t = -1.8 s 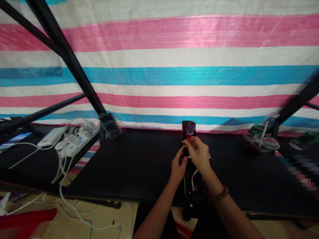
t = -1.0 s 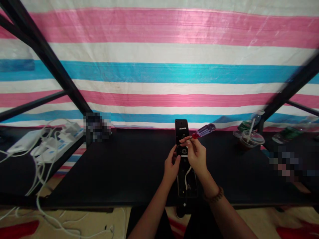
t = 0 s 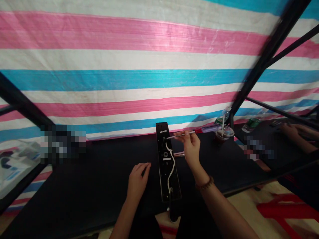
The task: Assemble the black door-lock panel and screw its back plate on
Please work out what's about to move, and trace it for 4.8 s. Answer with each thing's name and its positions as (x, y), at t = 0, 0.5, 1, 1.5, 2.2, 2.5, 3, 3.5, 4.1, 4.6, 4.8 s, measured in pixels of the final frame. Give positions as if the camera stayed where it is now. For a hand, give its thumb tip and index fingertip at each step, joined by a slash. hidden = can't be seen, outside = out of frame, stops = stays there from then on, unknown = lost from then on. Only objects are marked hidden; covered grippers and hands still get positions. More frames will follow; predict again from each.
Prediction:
screwdriver with purple and red handle: (194, 132) (180, 112) (179, 112) (170, 109) (172, 108) (170, 112) (169, 106) (170, 107) (169, 106) (173, 107) (174, 107)
left hand: (150, 167)/(152, 166) (159, 172)/(157, 161) (164, 176)/(158, 163) stops
right hand: (186, 132)/(182, 135) (174, 113)/(172, 118) (173, 114)/(171, 118) (166, 113)/(165, 117) (167, 112)/(166, 117) (165, 115)/(165, 118) (166, 113)/(166, 115) (166, 113)/(167, 114) (167, 112)/(165, 112) stops

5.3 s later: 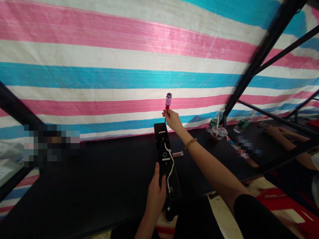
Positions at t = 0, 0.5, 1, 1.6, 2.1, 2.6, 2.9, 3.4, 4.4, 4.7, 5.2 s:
screwdriver with purple and red handle: (167, 108) (166, 107) (165, 109) (178, 107) (189, 156) (191, 167) (204, 156) (189, 151) (193, 156) stops
flat black back plate: (166, 162) (166, 162) (166, 162) (166, 162) (166, 162) (166, 162) (166, 162) (166, 162) (252, 153) (228, 168) (216, 163)
small brass-colored metal plate: hidden hidden hidden hidden hidden hidden hidden hidden (166, 158) (166, 157) (157, 174)
left hand: (163, 176)/(157, 163) (165, 177)/(157, 163) (164, 176)/(157, 163) (163, 176)/(157, 164) (162, 179)/(162, 179) (159, 191)/(159, 188) (149, 173)/(149, 173) (143, 170)/(141, 169) (167, 174)/(167, 167) (166, 160)/(165, 154) (155, 170)/(153, 165)
right hand: (165, 113)/(162, 114) (164, 113)/(162, 114) (162, 114)/(163, 115) (172, 111)/(171, 114) (182, 158)/(180, 160) (184, 169)/(183, 171) (195, 159)/(194, 165) (182, 150)/(184, 145) (260, 154)/(249, 153) (222, 142)/(218, 142) (203, 143)/(201, 137)

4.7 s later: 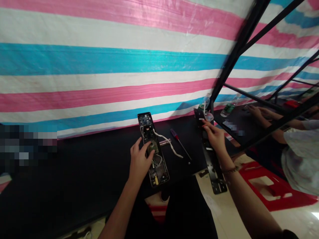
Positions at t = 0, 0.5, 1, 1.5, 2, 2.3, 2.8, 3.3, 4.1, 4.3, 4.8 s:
flat black back plate: (210, 151) (201, 148) (199, 148) stops
small brass-colored metal plate: (153, 147) (142, 164) (136, 175) stops
white connector cable: (170, 144) (170, 144) (157, 135) (165, 138) (169, 144) (162, 143) (165, 130) (168, 119) (179, 146) stops
left hand: (152, 150)/(151, 144) (140, 161)/(139, 156) (133, 147)/(134, 144) (142, 127)/(141, 129) (138, 134)/(130, 128) (157, 165)/(147, 153) (160, 170)/(153, 158) (159, 169)/(150, 158) (149, 157)/(144, 149) stops
right hand: (206, 127)/(202, 128) (190, 130)/(188, 124) (156, 141)/(154, 139) (166, 142)/(164, 138) (145, 133)/(144, 134) (152, 130)/(150, 124) (152, 125)/(150, 126) (166, 120)/(165, 118) (157, 145)/(155, 141) (156, 145)/(154, 146) (156, 146)/(155, 145)

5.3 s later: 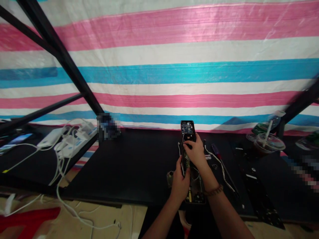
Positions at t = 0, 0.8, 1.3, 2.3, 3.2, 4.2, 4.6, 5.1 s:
right hand: (185, 144)/(184, 143) (186, 157)/(182, 153) (199, 160)/(196, 154) (200, 161)/(197, 156) (200, 166)/(199, 156) (199, 168)/(199, 157) (199, 164)/(199, 156) (201, 163)/(199, 156)

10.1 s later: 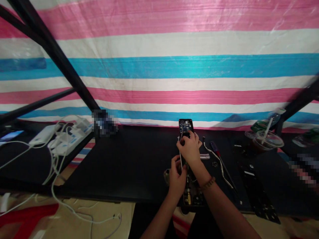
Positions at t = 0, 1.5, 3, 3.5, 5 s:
left hand: (186, 165)/(181, 157) (186, 166)/(179, 152) (186, 166)/(183, 154) (185, 166)/(182, 154) (190, 167)/(179, 151)
right hand: (179, 140)/(180, 143) (184, 146)/(182, 146) (184, 147)/(182, 146) (183, 146)/(181, 146) (181, 131)/(178, 132)

